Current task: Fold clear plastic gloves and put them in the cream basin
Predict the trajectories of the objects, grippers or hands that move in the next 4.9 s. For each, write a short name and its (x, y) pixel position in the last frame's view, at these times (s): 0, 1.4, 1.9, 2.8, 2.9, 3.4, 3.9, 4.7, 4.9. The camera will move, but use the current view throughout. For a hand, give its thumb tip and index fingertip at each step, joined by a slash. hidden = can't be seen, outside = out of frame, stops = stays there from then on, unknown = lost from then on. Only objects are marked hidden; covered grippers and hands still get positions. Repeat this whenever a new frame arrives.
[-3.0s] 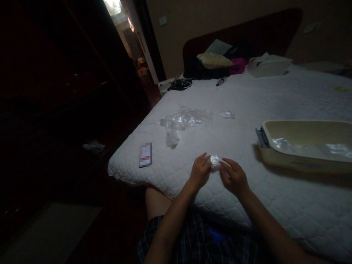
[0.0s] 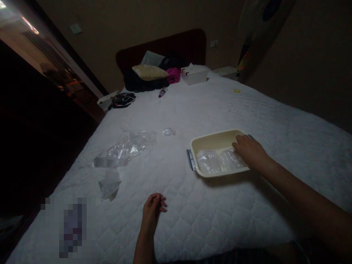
folded clear plastic glove: (237, 153) (238, 161) hidden hidden hidden hidden hidden hidden hidden
clear plastic glove: (109, 181) (109, 181) (109, 181) (103, 188) (102, 186) (155, 186) (158, 199) (160, 205) (158, 207)
left hand: (160, 196)/(161, 195) (156, 196)/(160, 195) (154, 196)/(158, 197) (112, 185)/(116, 183) (108, 183)/(112, 180) (142, 183)/(144, 185) (145, 189)/(156, 187) (148, 186)/(155, 194) (145, 186)/(153, 195)
right hand: (240, 148)/(237, 150) (188, 170)/(181, 166) (166, 187)/(163, 178) (166, 186)/(165, 178) (166, 186)/(165, 178) (165, 190)/(165, 179) (163, 191)/(164, 189) (167, 187)/(168, 184) (163, 193)/(164, 189)

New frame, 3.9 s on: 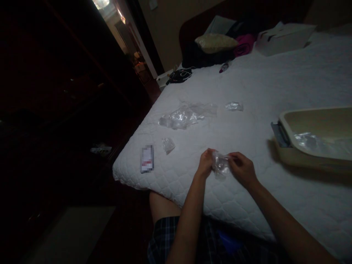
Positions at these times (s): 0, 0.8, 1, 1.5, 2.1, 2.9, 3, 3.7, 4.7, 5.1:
clear plastic glove: (221, 163) (223, 168) (220, 169) (225, 169) (229, 162) (228, 161) (227, 162) (231, 180) (230, 175) (228, 171)
left hand: (210, 148)/(217, 152) (213, 148)/(215, 158) (209, 147)/(213, 159) (205, 145)/(212, 158) (219, 156)/(218, 152) (194, 146)/(207, 155) (195, 146)/(208, 156) (212, 151)/(222, 169) (209, 153)/(216, 155) (208, 149)/(215, 151)
right hand: (227, 158)/(227, 157) (237, 154)/(235, 153) (232, 158)/(228, 156) (253, 147)/(235, 152) (230, 157)/(230, 158) (256, 147)/(246, 150) (261, 146)/(248, 149) (228, 165)/(228, 165) (240, 150)/(233, 150) (237, 148)/(235, 148)

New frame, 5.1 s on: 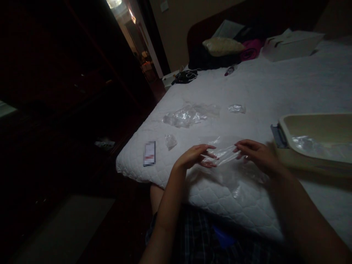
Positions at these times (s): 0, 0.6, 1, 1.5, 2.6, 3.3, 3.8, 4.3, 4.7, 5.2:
clear plastic glove: (227, 167) (228, 172) (221, 167) (218, 162) (214, 157) (213, 160) stops
left hand: (209, 146)/(215, 149) (206, 140)/(213, 145) (205, 144)/(208, 148) (204, 141)/(203, 142) (186, 157)/(186, 155) (184, 158)/(185, 156) (191, 162)/(193, 158) (195, 163)/(197, 160) (195, 164)/(198, 163) (194, 168)/(198, 165)
right hand: (236, 146)/(235, 147) (235, 140)/(233, 140) (226, 143)/(228, 143) (231, 144)/(231, 138) (199, 169)/(196, 166) (188, 174)/(187, 175) (196, 159)/(197, 157) (206, 158)/(205, 155) (208, 160)/(206, 160) (203, 186)/(200, 185)

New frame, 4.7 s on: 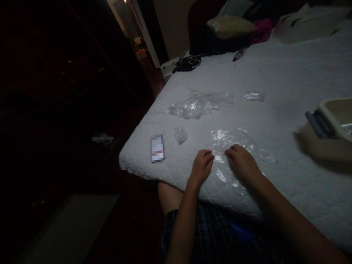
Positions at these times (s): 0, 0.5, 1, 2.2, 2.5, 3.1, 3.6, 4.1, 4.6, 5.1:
left hand: (213, 159)/(216, 158) (212, 164)/(217, 161) (218, 167)/(221, 165) (219, 167)/(220, 163) (218, 166)/(219, 163) (219, 166)/(219, 163) (221, 168)/(223, 164) (229, 173)/(230, 170) stops
right hand: (229, 154)/(224, 154) (227, 183)/(222, 183) (228, 182)/(222, 181) (228, 150)/(226, 148) (228, 150)/(226, 151) (226, 153)/(223, 153) (248, 185)/(238, 181) (251, 183)/(239, 181) (243, 165)/(237, 163) (236, 154)/(233, 151)

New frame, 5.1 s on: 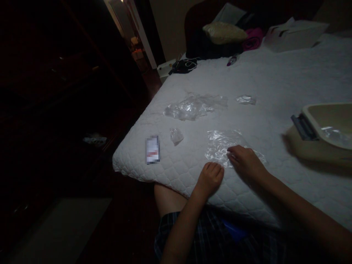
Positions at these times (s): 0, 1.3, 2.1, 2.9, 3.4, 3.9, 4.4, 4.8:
clear plastic glove: (228, 148) (232, 151) (231, 149) (230, 148) (228, 149) (236, 150) stops
left hand: (223, 174)/(223, 170) (238, 175)/(239, 171) (238, 176)/(238, 174) (238, 177)/(240, 176) (237, 174)/(237, 171) (239, 175)/(242, 172) (271, 172)/(267, 170) (273, 169)/(270, 167)
right hand: (229, 155)/(227, 152) (254, 170)/(246, 164) (244, 162)/(242, 155) (243, 162)/(236, 162) (250, 159)/(245, 155) (268, 151)/(266, 148) (274, 149)/(272, 146) (264, 155)/(258, 151)

